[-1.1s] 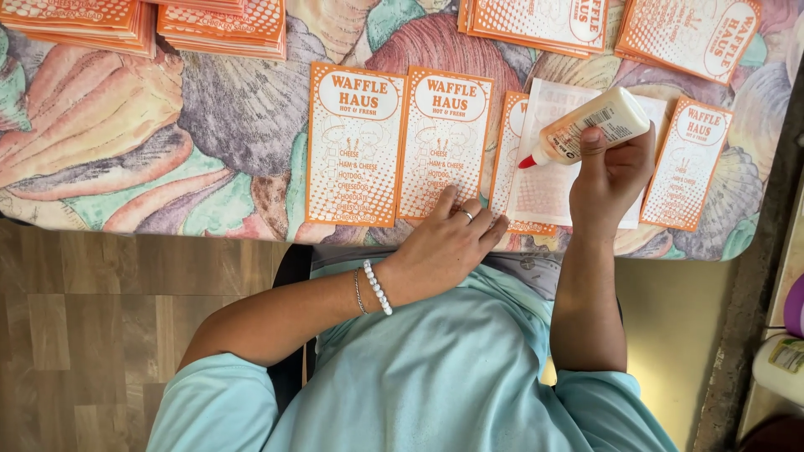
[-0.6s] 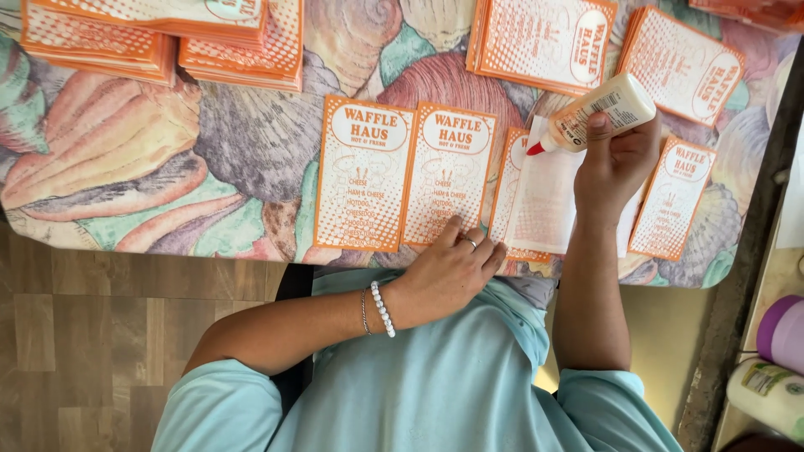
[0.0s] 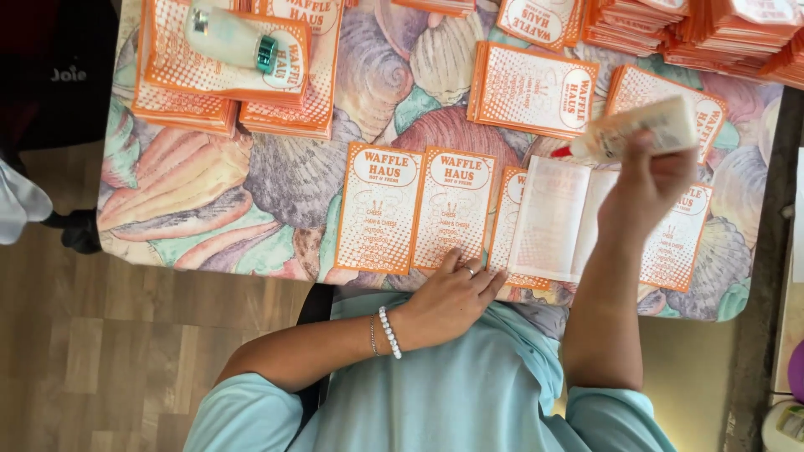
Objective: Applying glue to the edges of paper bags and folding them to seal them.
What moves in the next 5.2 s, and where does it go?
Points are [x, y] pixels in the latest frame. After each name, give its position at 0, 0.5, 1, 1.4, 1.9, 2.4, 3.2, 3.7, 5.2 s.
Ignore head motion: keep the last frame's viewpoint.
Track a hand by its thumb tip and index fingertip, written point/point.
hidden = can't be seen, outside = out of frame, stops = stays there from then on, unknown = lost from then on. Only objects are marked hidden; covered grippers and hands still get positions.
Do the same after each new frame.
white glue bottle with red tip: [634, 132] outside [758, 307] [801, 332] stops
orange and white Waffle Haus paper bag: [575, 222] [569, 222] [549, 225] [583, 273] [575, 407] [537, 327] [585, 302] [604, 302] [583, 293]
left hand: [481, 294]/[504, 270] [594, 192]/[612, 169] [571, 195]/[611, 166] [605, 250]/[665, 263] [622, 393]/[649, 389] [588, 378]/[603, 324] [569, 303]/[562, 288] [649, 307]/[653, 297] [638, 302]/[642, 304]
right hand: [643, 128]/[652, 127] [772, 315]/outside [707, 290]/[733, 304] [786, 350]/[795, 350] [614, 357]/[586, 320] [591, 347]/[586, 339] [669, 327]/[783, 298] [685, 324]/outside [623, 298]/[639, 292]

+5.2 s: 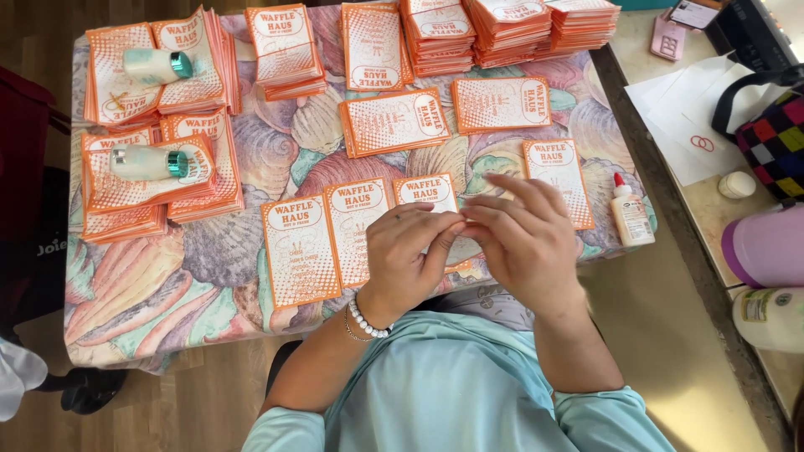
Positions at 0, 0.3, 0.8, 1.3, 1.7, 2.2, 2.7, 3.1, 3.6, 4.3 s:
orange and white Waffle Haus paper bag: [462, 245] [465, 256] [451, 244] [478, 244] [498, 235] [498, 231] [502, 233] [502, 241] [503, 243] [467, 257]
left hand: [461, 220]/[463, 219] [460, 227]/[461, 229] [381, 205]/[388, 204] [460, 241]/[450, 178] [461, 211]/[453, 207] [441, 205]/[441, 199] [440, 209]/[441, 207] [437, 213]/[438, 213] [436, 218]/[437, 219] [451, 221]/[453, 222]
right hand: [455, 223]/[463, 214] [470, 224]/[476, 230] [500, 268]/[517, 195] [497, 240]/[490, 199] [529, 253]/[525, 197] [557, 207]/[577, 184] [568, 204]/[589, 187] [578, 216]/[621, 186] [582, 212]/[612, 189] [466, 221]/[473, 223]

